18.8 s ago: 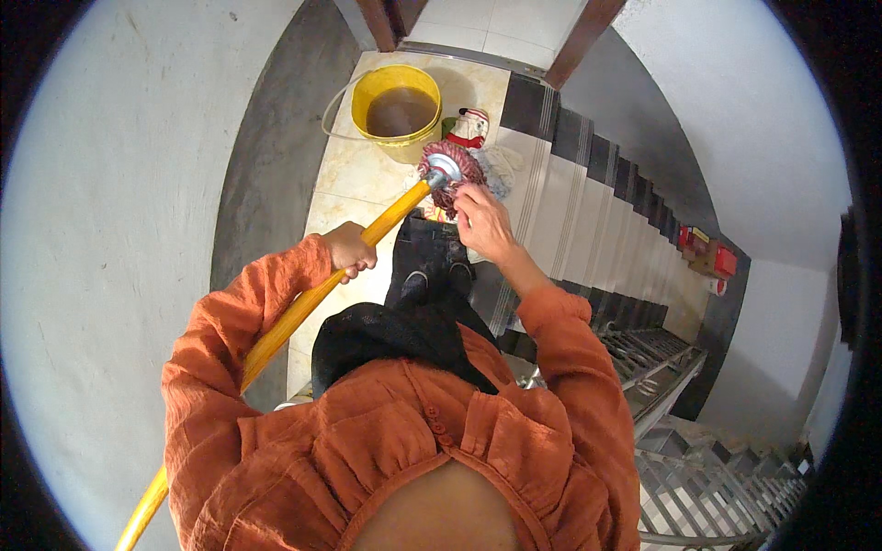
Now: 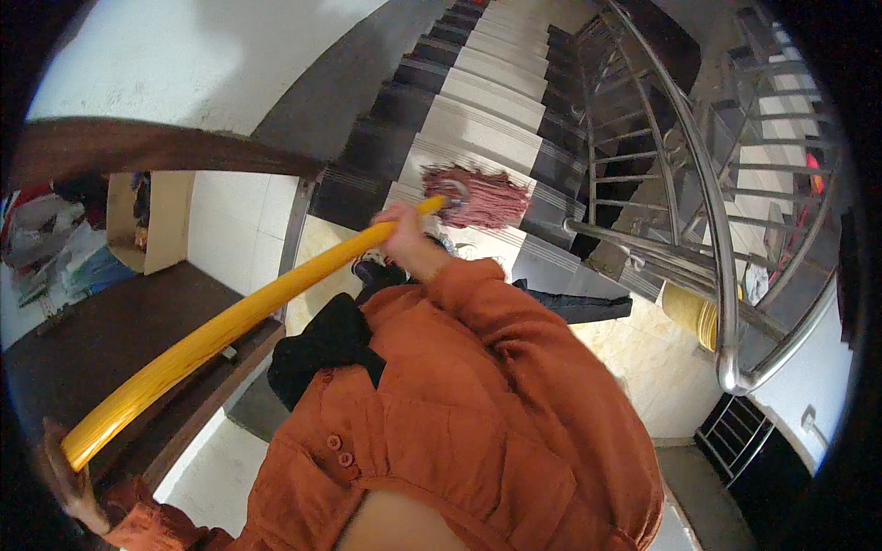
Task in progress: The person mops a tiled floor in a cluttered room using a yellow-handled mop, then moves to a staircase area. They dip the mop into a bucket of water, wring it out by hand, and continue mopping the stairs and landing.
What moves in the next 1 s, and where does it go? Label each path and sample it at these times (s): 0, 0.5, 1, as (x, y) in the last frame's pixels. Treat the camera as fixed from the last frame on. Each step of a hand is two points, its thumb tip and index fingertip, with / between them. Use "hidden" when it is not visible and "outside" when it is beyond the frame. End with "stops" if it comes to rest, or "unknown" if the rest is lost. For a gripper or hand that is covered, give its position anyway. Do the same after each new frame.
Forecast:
yellow-handled mop with red strings: (324, 264) (302, 269) (325, 278)
right hand: (392, 200)/(397, 210) (369, 208)/(374, 218) (393, 211)/(401, 220)

